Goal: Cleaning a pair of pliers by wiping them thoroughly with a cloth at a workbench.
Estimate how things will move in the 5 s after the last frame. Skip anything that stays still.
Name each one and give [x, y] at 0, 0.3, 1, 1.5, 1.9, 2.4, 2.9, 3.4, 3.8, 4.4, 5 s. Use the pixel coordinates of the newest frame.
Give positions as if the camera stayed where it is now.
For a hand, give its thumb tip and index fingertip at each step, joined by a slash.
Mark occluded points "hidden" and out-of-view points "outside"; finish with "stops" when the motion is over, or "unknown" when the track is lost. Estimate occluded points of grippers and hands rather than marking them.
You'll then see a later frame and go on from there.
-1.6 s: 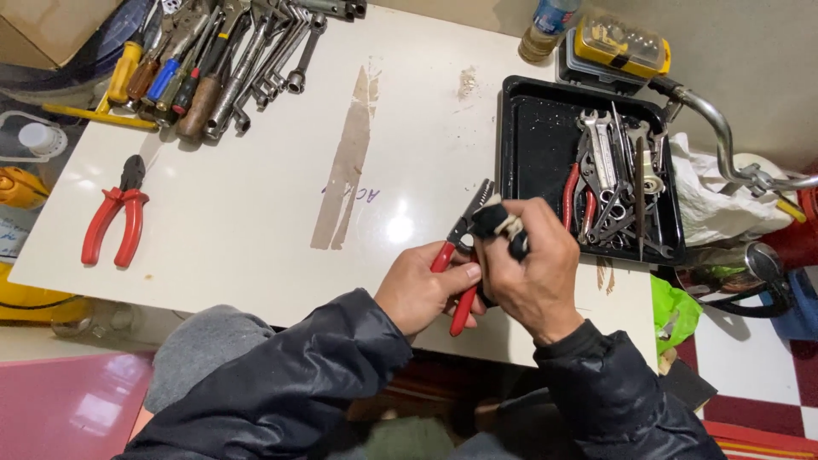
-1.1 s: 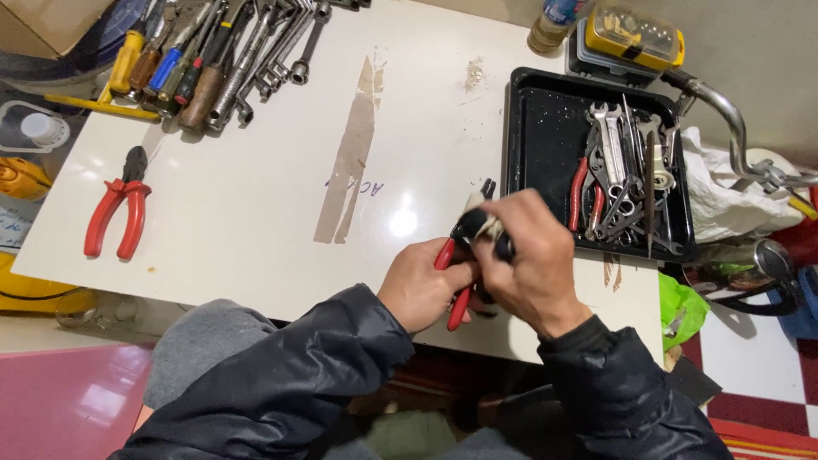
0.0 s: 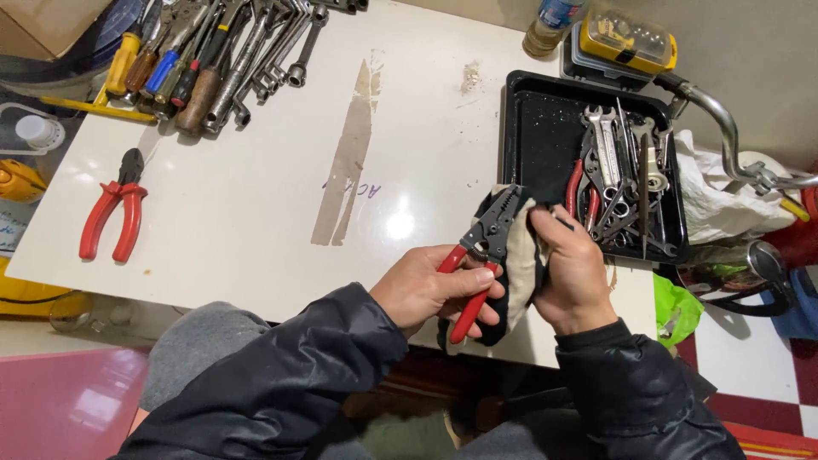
black and cream striped cloth: [516, 266] [523, 258] [520, 258] [521, 250] [517, 255] [516, 258] [511, 260] [507, 260] [521, 249] [519, 253] [517, 255]
left hand: [495, 274]/[496, 275] [495, 272]/[498, 274] [510, 312]/[473, 240] [480, 278]/[482, 257] [496, 295]/[491, 264] [489, 291]/[487, 264] [485, 287]/[482, 259] [483, 290]/[481, 262] [485, 280]/[486, 250] [485, 271]/[483, 247] [477, 277]/[484, 263]
right hand: [534, 217]/[528, 202] [553, 201]/[531, 174] [513, 218]/[516, 209] [547, 194]/[543, 183] [523, 203]/[524, 197] [514, 208]/[520, 197] [500, 211]/[509, 199] [497, 215]/[507, 207] [544, 187]/[526, 187] [556, 191]/[533, 184] [558, 189]/[536, 188]

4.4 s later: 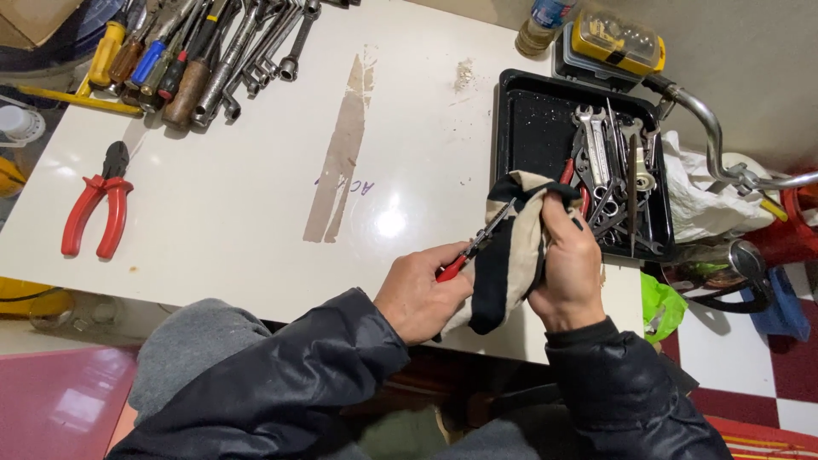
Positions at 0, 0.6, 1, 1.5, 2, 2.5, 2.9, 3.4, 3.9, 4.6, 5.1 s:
red-handled wire stripper pliers: [469, 252] [465, 252] [450, 257] [451, 269] [456, 257] [459, 238] [460, 238] [471, 248] [471, 255] stops
black and cream striped cloth: [511, 250] [510, 252] [483, 257] [476, 261] [489, 249] [497, 257] [497, 250] [529, 231] [511, 236] [514, 242] [502, 235]
left hand: [477, 268]/[475, 245] [470, 274]/[476, 260] [466, 267]/[468, 249] [454, 278]/[453, 278] [459, 273]/[458, 283] [469, 255]/[476, 251] [477, 256]/[476, 259] [496, 274]/[491, 272] [496, 287]/[490, 276] [487, 293]/[483, 283] [484, 292]/[479, 289]
right hand: [548, 189]/[526, 182] [550, 187]/[528, 186] [474, 245]/[474, 225] [462, 247]/[457, 235] [486, 238]/[479, 216] [485, 251]/[480, 228] [491, 243]/[488, 229] [516, 192]/[519, 184] [506, 232]/[501, 215] [516, 231]/[504, 215] [493, 233]/[485, 220]

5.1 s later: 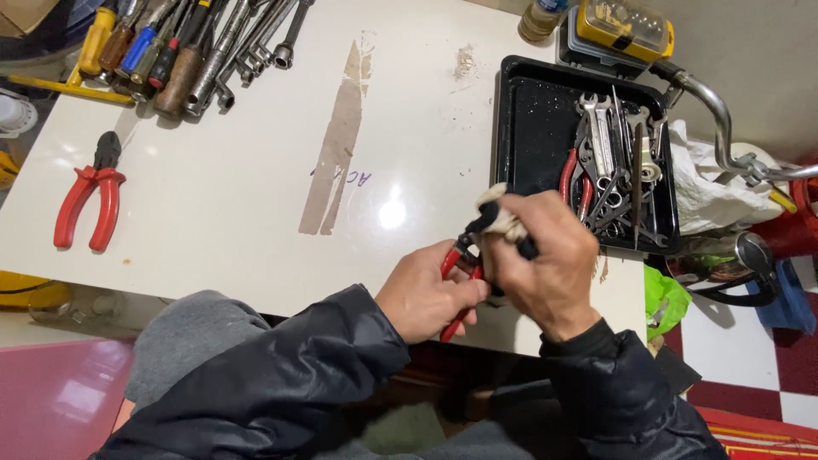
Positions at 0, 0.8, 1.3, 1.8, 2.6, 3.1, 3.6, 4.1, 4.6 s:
red-handled wire stripper pliers: [465, 252] [450, 244] [450, 245] [449, 242] [455, 230] [442, 222] [463, 222] [452, 237] [453, 235]
black and cream striped cloth: [501, 227] [485, 250] [479, 240] [477, 246] [473, 306] [504, 280] [498, 276] [478, 290] [475, 251]
left hand: [482, 286]/[478, 282] [460, 280]/[467, 271] [456, 266]/[456, 262] [456, 264]/[453, 259] [431, 268]/[443, 236] [474, 243]/[442, 220] [466, 233]/[466, 227] [506, 266]/[481, 216] [472, 266]/[480, 256]
right hand: [492, 225]/[484, 212] [477, 244]/[477, 216] [479, 239]/[476, 228] [474, 247]/[473, 231] [468, 248]/[465, 236] [508, 231]/[507, 217] [506, 231]/[508, 208] [473, 263]/[475, 229] [483, 249]/[470, 235]

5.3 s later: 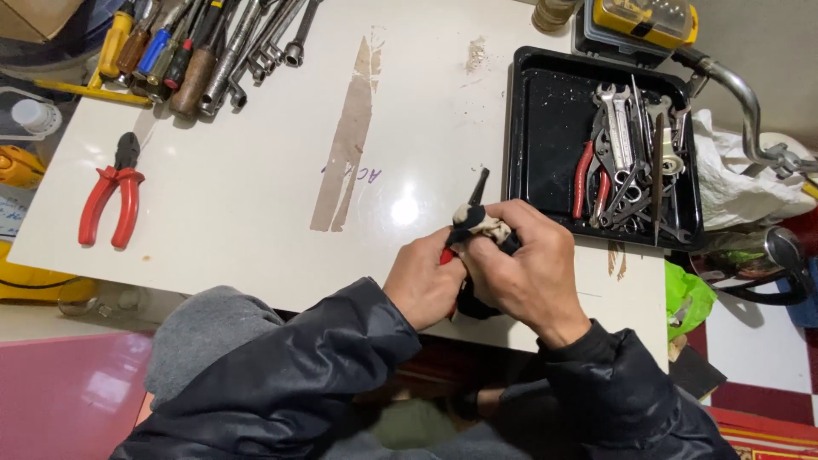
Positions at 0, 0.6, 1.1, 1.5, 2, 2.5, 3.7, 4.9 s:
red-handled wire stripper pliers: [459, 240] [449, 222] [458, 235] [458, 247] [470, 248] [472, 247] stops
black and cream striped cloth: [483, 235] [502, 251] [492, 246] [473, 245] [501, 222] [529, 218] [513, 246] [523, 250]
left hand: [461, 255]/[471, 261] [469, 244]/[476, 230] [474, 258]/[481, 249] [476, 258]/[481, 261] [480, 267]/[487, 275] [487, 266]/[490, 269] [496, 260]/[500, 260] [502, 265]/[503, 267]
right hand: [482, 238]/[470, 222] [501, 239]/[493, 226] [488, 225]/[484, 218] [479, 233]/[479, 219] [498, 210]/[497, 197] [540, 195]/[534, 179] [497, 242]/[495, 221] [510, 221]/[517, 209]

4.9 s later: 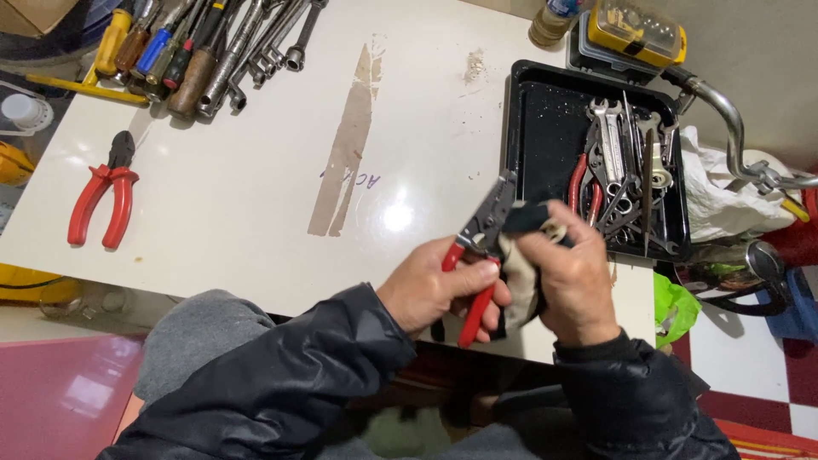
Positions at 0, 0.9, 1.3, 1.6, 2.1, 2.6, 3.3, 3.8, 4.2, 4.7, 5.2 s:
red-handled wire stripper pliers: [477, 248] [484, 263] [480, 259] [483, 263] [473, 241] [470, 241] [473, 243] stops
black and cream striped cloth: [523, 258] [526, 233] [519, 230] [526, 218] [542, 255] [539, 261] [535, 265] stops
left hand: [502, 272]/[503, 274] [502, 283]/[502, 283] [498, 280]/[497, 281] [497, 281]/[497, 281] [490, 262]/[489, 260] [497, 262]/[491, 266] [499, 264]/[491, 269] stops
right hand: [511, 228]/[518, 218] [524, 228]/[530, 187] [519, 214]/[511, 209] [528, 204]/[520, 198] [555, 205]/[564, 199] [549, 200]/[560, 194] [548, 205]/[558, 200] [545, 207]/[555, 202] [543, 208]/[552, 202] stops

